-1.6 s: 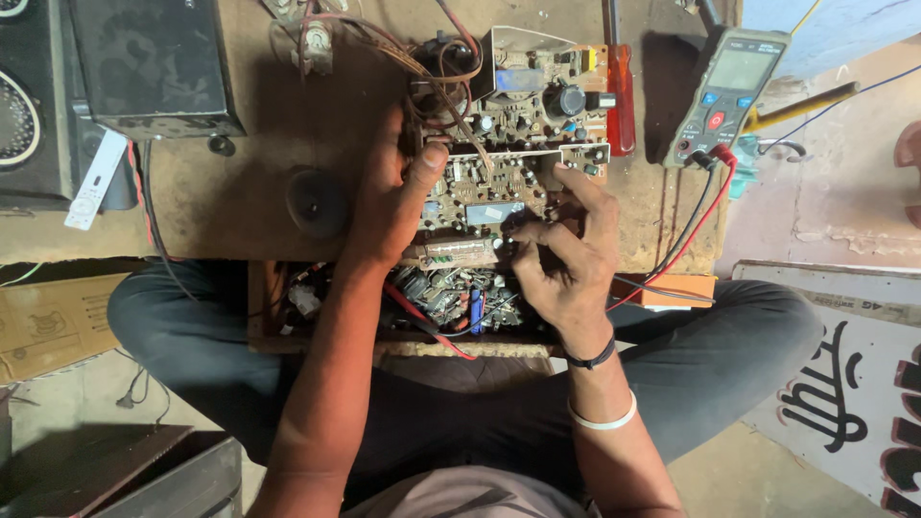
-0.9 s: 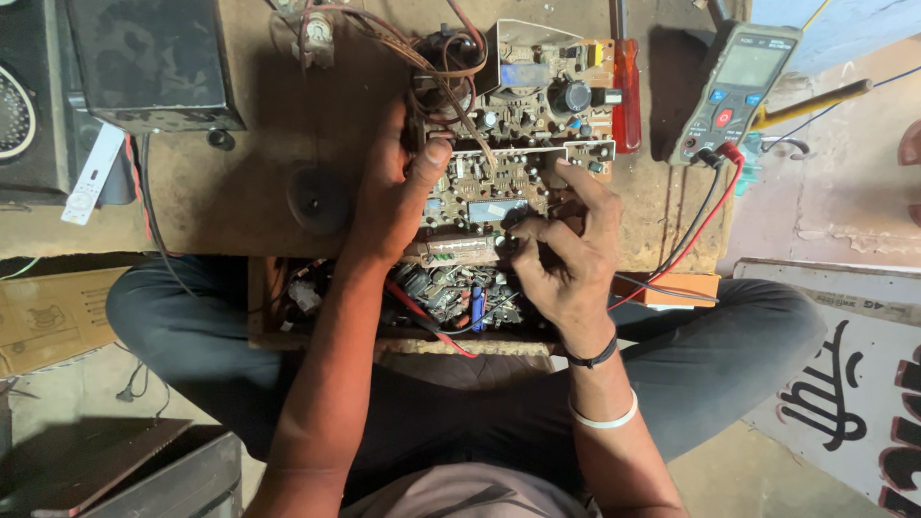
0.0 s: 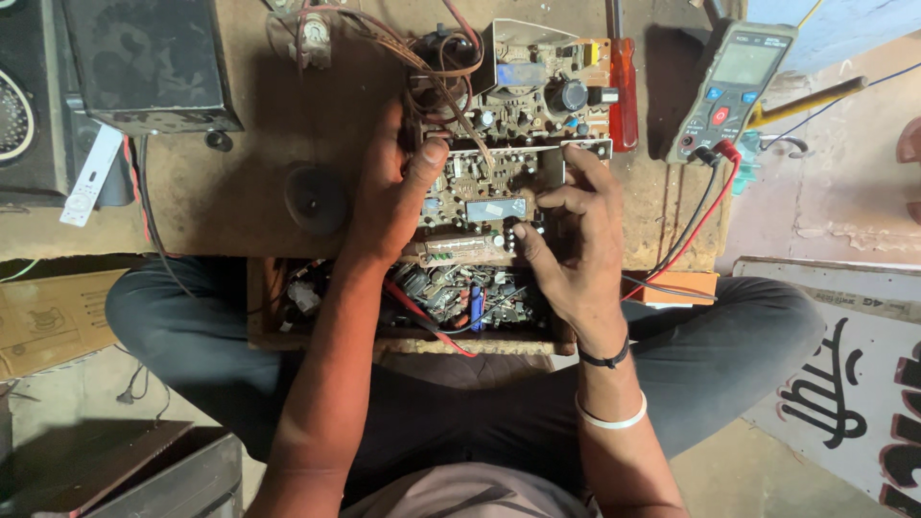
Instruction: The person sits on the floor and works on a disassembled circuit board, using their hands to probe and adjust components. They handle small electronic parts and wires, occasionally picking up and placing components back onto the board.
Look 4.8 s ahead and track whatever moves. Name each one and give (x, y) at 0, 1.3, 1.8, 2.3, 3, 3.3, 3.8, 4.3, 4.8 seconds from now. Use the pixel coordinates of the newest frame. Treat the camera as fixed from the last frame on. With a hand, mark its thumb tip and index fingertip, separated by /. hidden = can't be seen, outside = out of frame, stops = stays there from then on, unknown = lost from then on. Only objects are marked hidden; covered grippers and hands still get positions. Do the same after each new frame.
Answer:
right hand: (519, 226)/(549, 198) (519, 250)/(536, 176) (529, 244)/(560, 160) (522, 249)/(554, 163) (527, 250)/(560, 165) (528, 242)/(557, 164) (522, 250)/(552, 168) (526, 240)/(563, 163) (529, 243)/(559, 175)

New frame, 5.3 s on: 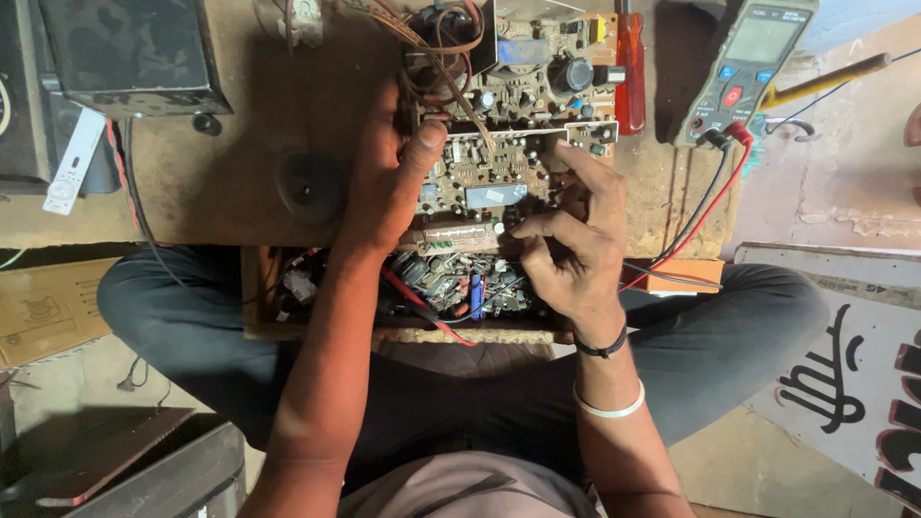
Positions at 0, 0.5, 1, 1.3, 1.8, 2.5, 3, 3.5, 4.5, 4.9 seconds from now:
right hand: (531, 240)/(524, 226) (532, 232)/(524, 220) (533, 225)/(523, 215) (534, 228)/(525, 216) (561, 225)/(564, 211) (538, 218)/(573, 174) (535, 215)/(576, 173) (531, 217)/(584, 146) (555, 210)/(605, 139) (571, 198)/(600, 169)

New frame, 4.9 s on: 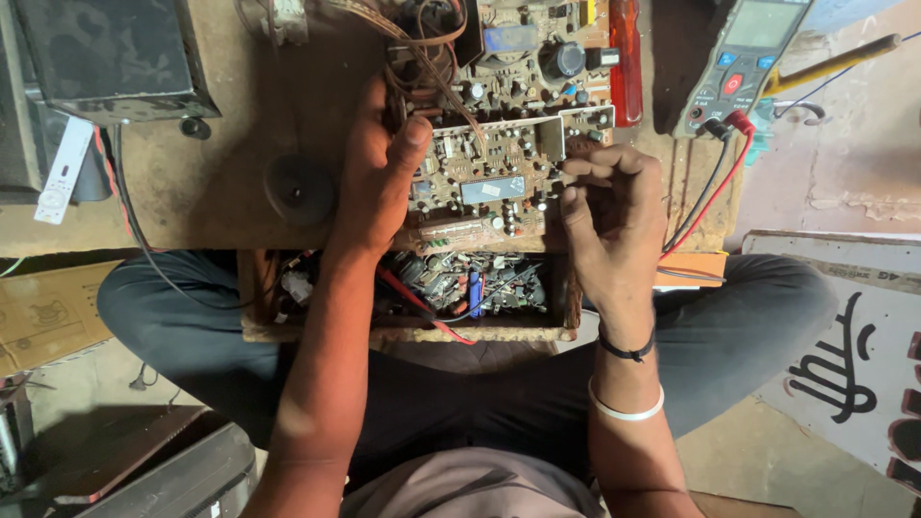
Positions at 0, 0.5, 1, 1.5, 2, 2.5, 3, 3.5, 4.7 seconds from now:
right hand: (569, 192)/(598, 162) (565, 193)/(589, 160) (561, 206)/(598, 154) (555, 204)/(604, 160) (549, 214)/(607, 143) (548, 222)/(604, 143) (529, 208)/(586, 141) (538, 208)/(571, 155) (547, 221)/(563, 203)

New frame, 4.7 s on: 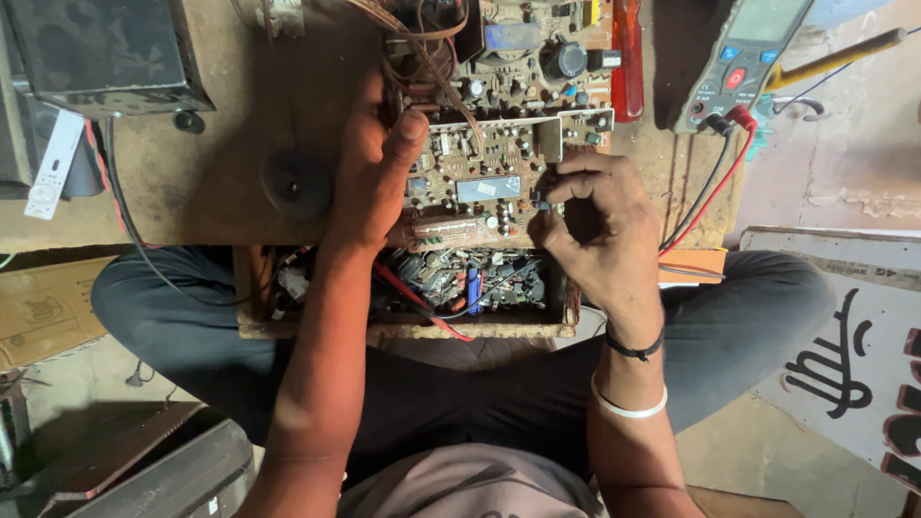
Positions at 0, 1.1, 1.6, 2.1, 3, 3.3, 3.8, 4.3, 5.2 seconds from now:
right hand: (546, 218)/(562, 199) (529, 229)/(558, 199) (445, 261)/(482, 196) (429, 248)/(455, 187) (438, 246)/(480, 169) (440, 250)/(464, 182) (444, 247)/(473, 187) (449, 246)/(466, 192) (465, 241)/(458, 204)

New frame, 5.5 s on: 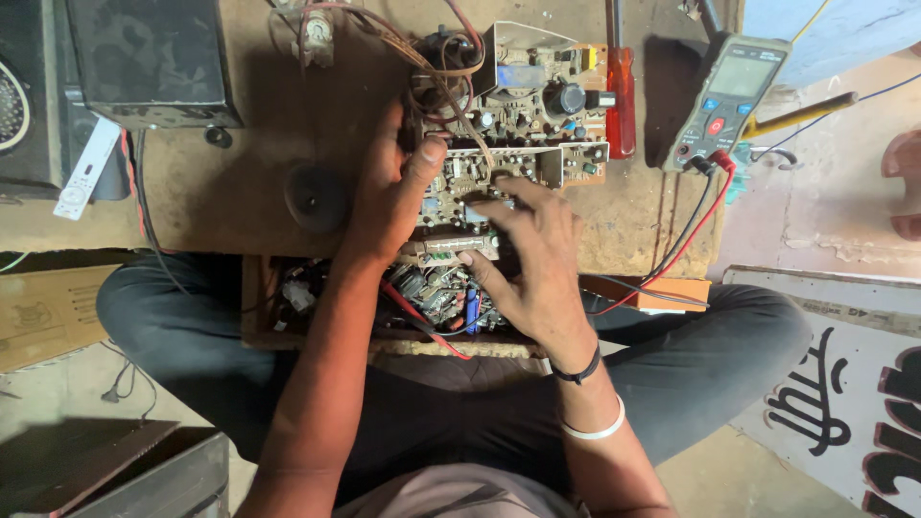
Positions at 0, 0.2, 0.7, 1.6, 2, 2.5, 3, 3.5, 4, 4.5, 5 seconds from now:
left hand: (436, 143)/(437, 85) (439, 142)/(438, 87) (443, 141)/(441, 97) (441, 140)/(441, 87) (443, 141)/(441, 87) (444, 144)/(442, 88) (443, 144)/(441, 91) (445, 146)/(443, 94) (433, 159)/(438, 107) (439, 149)/(441, 95) (443, 140)/(442, 91)
right hand: (465, 255)/(479, 205) (465, 257)/(491, 189) (461, 261)/(469, 186) (460, 264)/(469, 194) (460, 261)/(474, 197) (459, 261)/(476, 189) (459, 261)/(475, 188) (548, 282)/(552, 276) (497, 335)/(498, 320) (479, 324)/(485, 296) (479, 297)/(491, 288)

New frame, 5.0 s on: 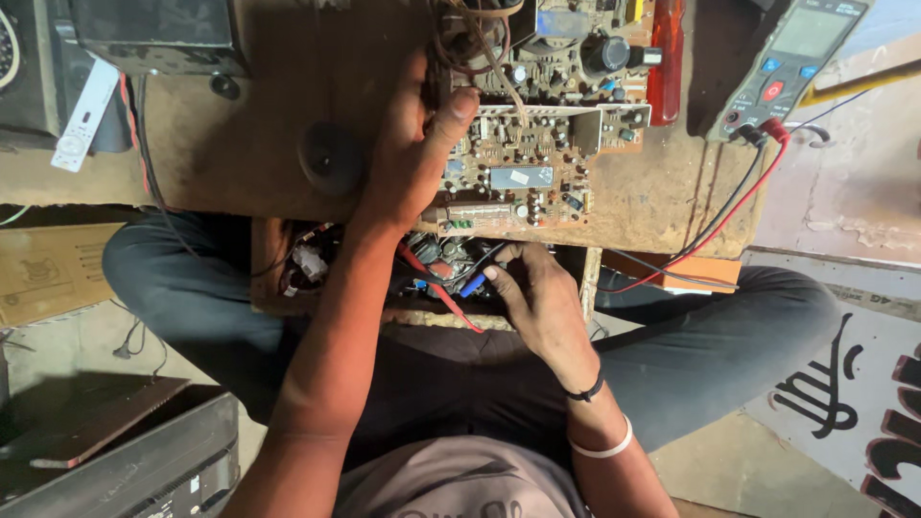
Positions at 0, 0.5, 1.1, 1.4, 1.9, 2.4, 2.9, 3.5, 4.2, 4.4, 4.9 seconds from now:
small dark capacitor: hidden (500, 265) (506, 272) (516, 275) (532, 280) hidden hidden hidden hidden hidden hidden
right hand: (493, 270)/(506, 261) (494, 274)/(492, 253) (511, 274)/(494, 258) (524, 271)/(507, 268) (543, 277)/(531, 275) (515, 307)/(504, 287) (497, 297)/(509, 256) (514, 287)/(507, 258) (490, 304)/(481, 287) (476, 298)/(486, 254) (456, 349)/(473, 302)

